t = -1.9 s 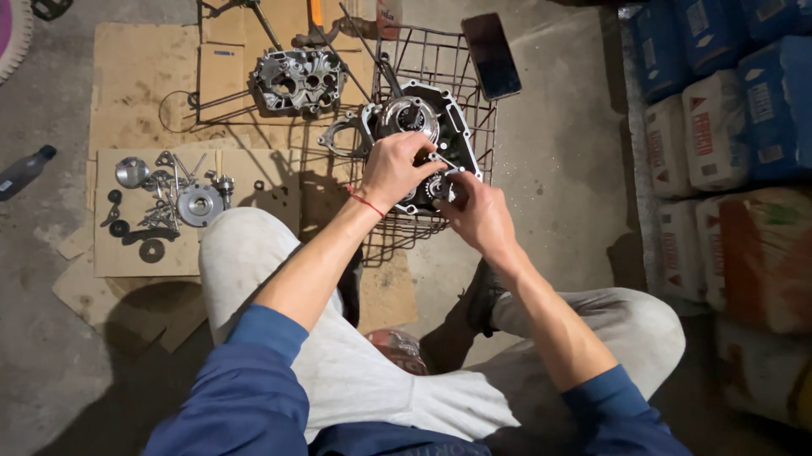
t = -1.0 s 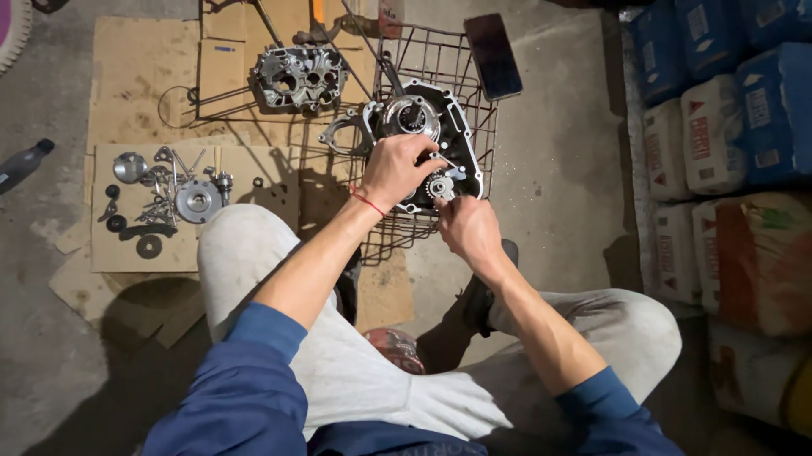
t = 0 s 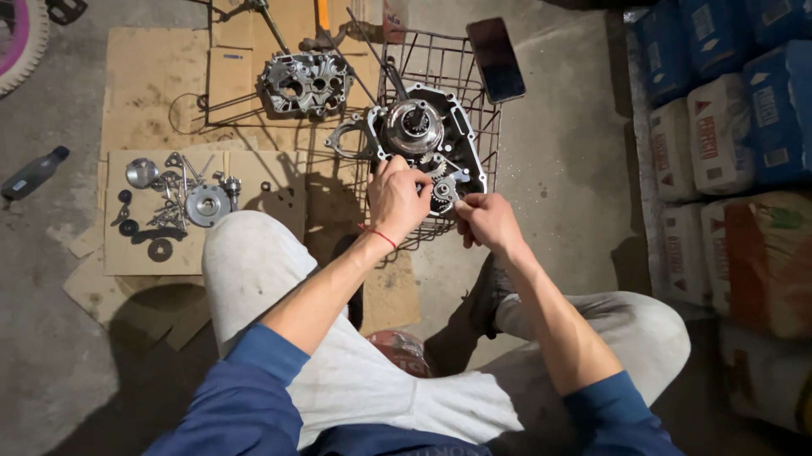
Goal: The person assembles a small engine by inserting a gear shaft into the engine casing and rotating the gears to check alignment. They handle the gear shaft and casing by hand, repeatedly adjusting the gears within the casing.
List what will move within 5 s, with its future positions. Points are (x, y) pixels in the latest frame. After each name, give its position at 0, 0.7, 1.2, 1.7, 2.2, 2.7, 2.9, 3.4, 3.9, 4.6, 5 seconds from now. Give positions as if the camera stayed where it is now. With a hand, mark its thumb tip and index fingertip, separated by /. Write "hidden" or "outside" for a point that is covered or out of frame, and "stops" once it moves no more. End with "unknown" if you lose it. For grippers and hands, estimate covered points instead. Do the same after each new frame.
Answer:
left hand: (429, 187)/(427, 187) (429, 193)/(426, 189) (430, 196)/(425, 194) (431, 194)/(428, 190) (428, 197)/(429, 191) (434, 175)/(435, 152) (433, 170)/(427, 169) (432, 195)/(430, 191) (437, 198)/(421, 187) (417, 195)/(420, 182) (422, 200)/(411, 161)
right hand: (456, 201)/(452, 218) (459, 196)/(461, 198) (461, 193)/(461, 196) (456, 196)/(463, 207) (450, 199)/(459, 201) (458, 205)/(461, 196) (459, 205)/(467, 198) (469, 198)/(473, 184) (435, 166)/(442, 144) (426, 165)/(443, 143) (429, 166)/(442, 143)

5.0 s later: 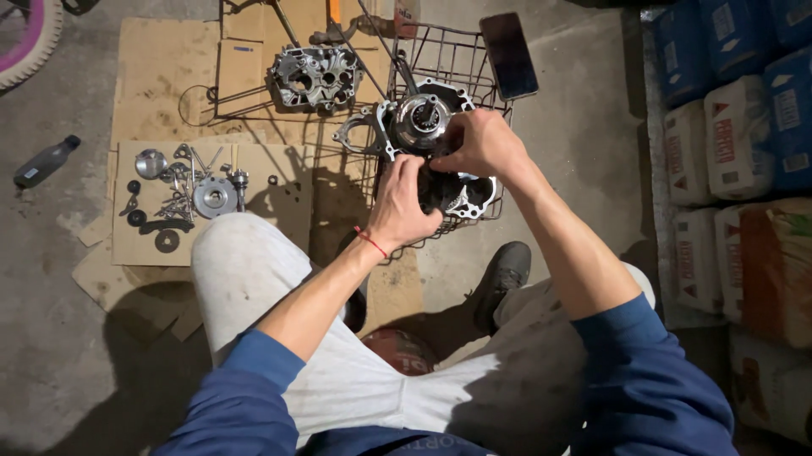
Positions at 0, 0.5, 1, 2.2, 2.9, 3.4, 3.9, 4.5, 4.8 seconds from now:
steel gear shaft assembly: (440, 187) (440, 186) (447, 189) (442, 191) (442, 187) (444, 177) (453, 162) (466, 164) (465, 167)
engine casing half with crankshaft: (433, 143) (433, 143) (433, 143) (433, 143) (433, 143) (433, 143) (441, 127) (455, 127) (453, 129)
left hand: (431, 198)/(420, 159) (423, 202)/(421, 159) (421, 171)/(418, 146) (447, 207)/(418, 168) (453, 208)/(435, 180) (452, 191)/(435, 151) (441, 152)/(450, 115) (455, 153)/(477, 132) (451, 160)/(473, 138)
right hand: (438, 164)/(452, 140) (439, 164)/(453, 137) (511, 159)/(511, 151) (453, 164)/(448, 156) (453, 164)/(447, 150) (457, 164)/(454, 146) (486, 168)/(486, 156) (464, 184)/(477, 157) (464, 187)/(475, 159)

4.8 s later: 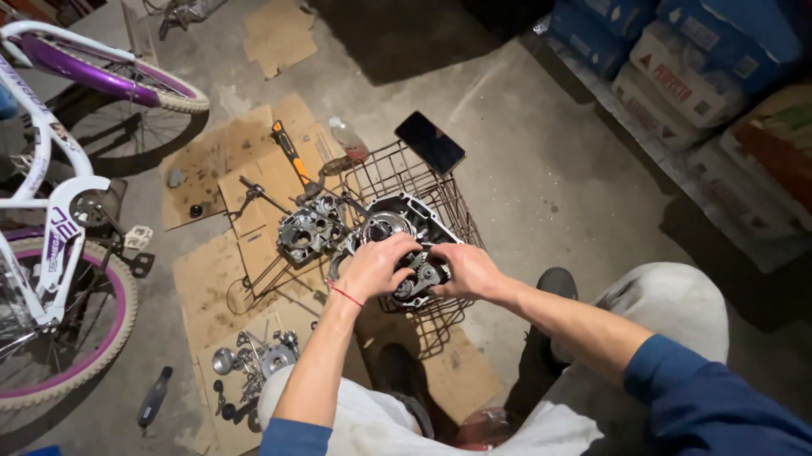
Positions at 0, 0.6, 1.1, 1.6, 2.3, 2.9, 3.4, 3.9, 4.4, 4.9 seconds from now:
steel gear shaft assembly: (425, 274) (421, 274) (400, 279) (407, 282) stops
left hand: (410, 274)/(417, 250) (410, 270)/(412, 252) (381, 269)/(374, 254) (401, 299)/(399, 299) (400, 300)/(387, 278) (421, 297)/(409, 289) (420, 299)/(411, 284) (421, 299)/(411, 276) (426, 288)/(416, 274) (413, 286)/(406, 284)
right hand: (434, 290)/(432, 261) (435, 292)/(428, 259) (403, 263)/(394, 240) (408, 265)/(397, 252) (399, 263)/(412, 246) (404, 260)/(401, 249) (440, 246)/(437, 237) (407, 265)/(393, 249) (400, 264)/(404, 245) (395, 265)/(399, 248)

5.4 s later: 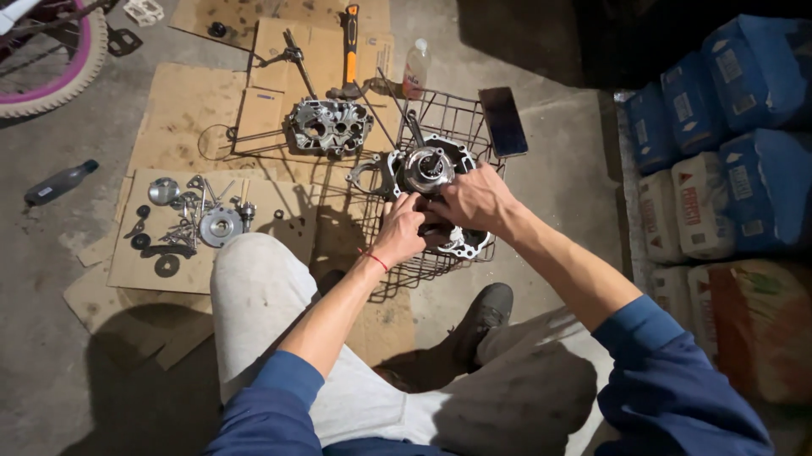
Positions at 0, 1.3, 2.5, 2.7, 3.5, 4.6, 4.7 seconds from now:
left hand: (426, 235)/(425, 226) (421, 233)/(429, 213) (392, 220)/(424, 192) (378, 214)/(404, 197) (407, 225)/(412, 197) (414, 235)/(425, 215) (416, 236)/(424, 216)
right hand: (434, 199)/(453, 196) (449, 236)/(458, 219) (412, 229)/(426, 211) (418, 222)/(429, 222) (479, 191)/(485, 184) (446, 244)/(456, 217) (445, 244)/(456, 217)

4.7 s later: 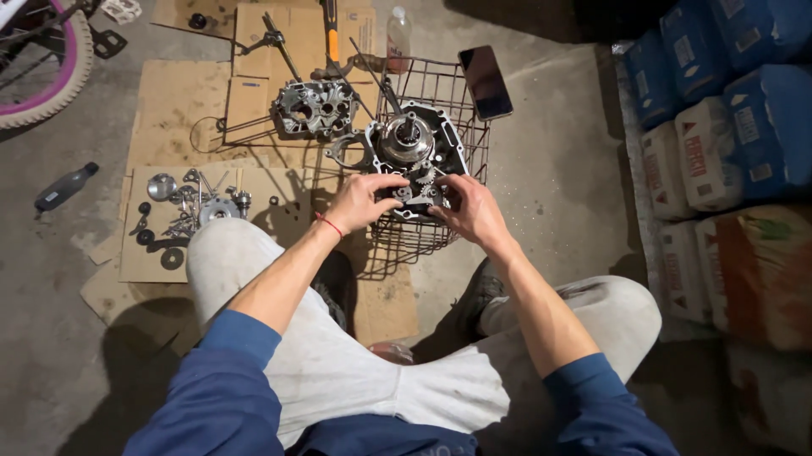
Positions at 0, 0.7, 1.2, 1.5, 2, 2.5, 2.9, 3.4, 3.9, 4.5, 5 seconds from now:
left hand: (401, 205)/(407, 183) (408, 200)/(407, 181) (406, 200)/(411, 185) (407, 207)/(413, 181) (409, 201)/(408, 177) (403, 203)/(407, 181) (401, 206)/(410, 187) (395, 195)/(393, 180) stops
right hand: (430, 210)/(439, 182) (433, 207)/(441, 177) (429, 206)/(441, 178) (427, 206)/(439, 177) (429, 203)/(442, 180) (421, 212)/(427, 187) (417, 205)/(427, 186) (420, 167)/(429, 159) (415, 171)/(427, 155) (481, 205)/(494, 200) (470, 200)/(480, 184)

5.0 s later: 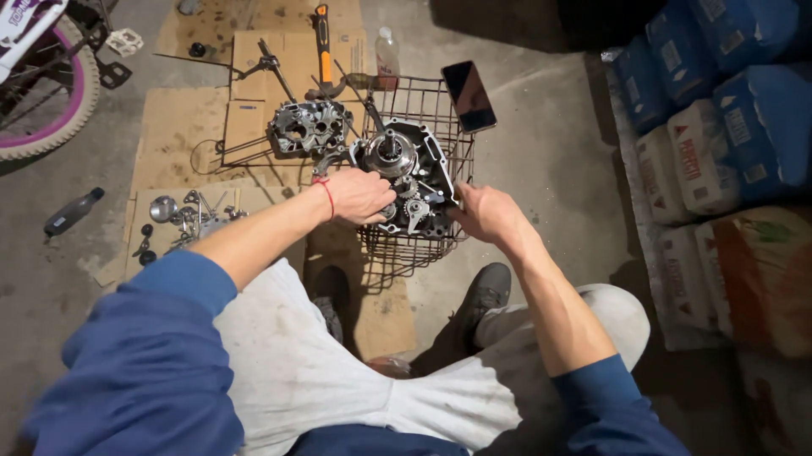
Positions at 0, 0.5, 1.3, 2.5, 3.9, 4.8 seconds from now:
steel gear shaft assembly: (414, 209) (401, 206) (394, 202) (395, 212) (400, 208) (406, 204)
left hand: (380, 223)/(377, 200) (380, 224)/(376, 191) (383, 220)/(382, 193) (383, 225)/(382, 209) (390, 221)/(385, 223) (399, 209)/(401, 182)
right hand: (451, 215)/(461, 199) (418, 224)/(412, 198) (397, 219)/(416, 187) (389, 182)/(406, 179) (388, 172)/(418, 184) (442, 209)/(446, 208)

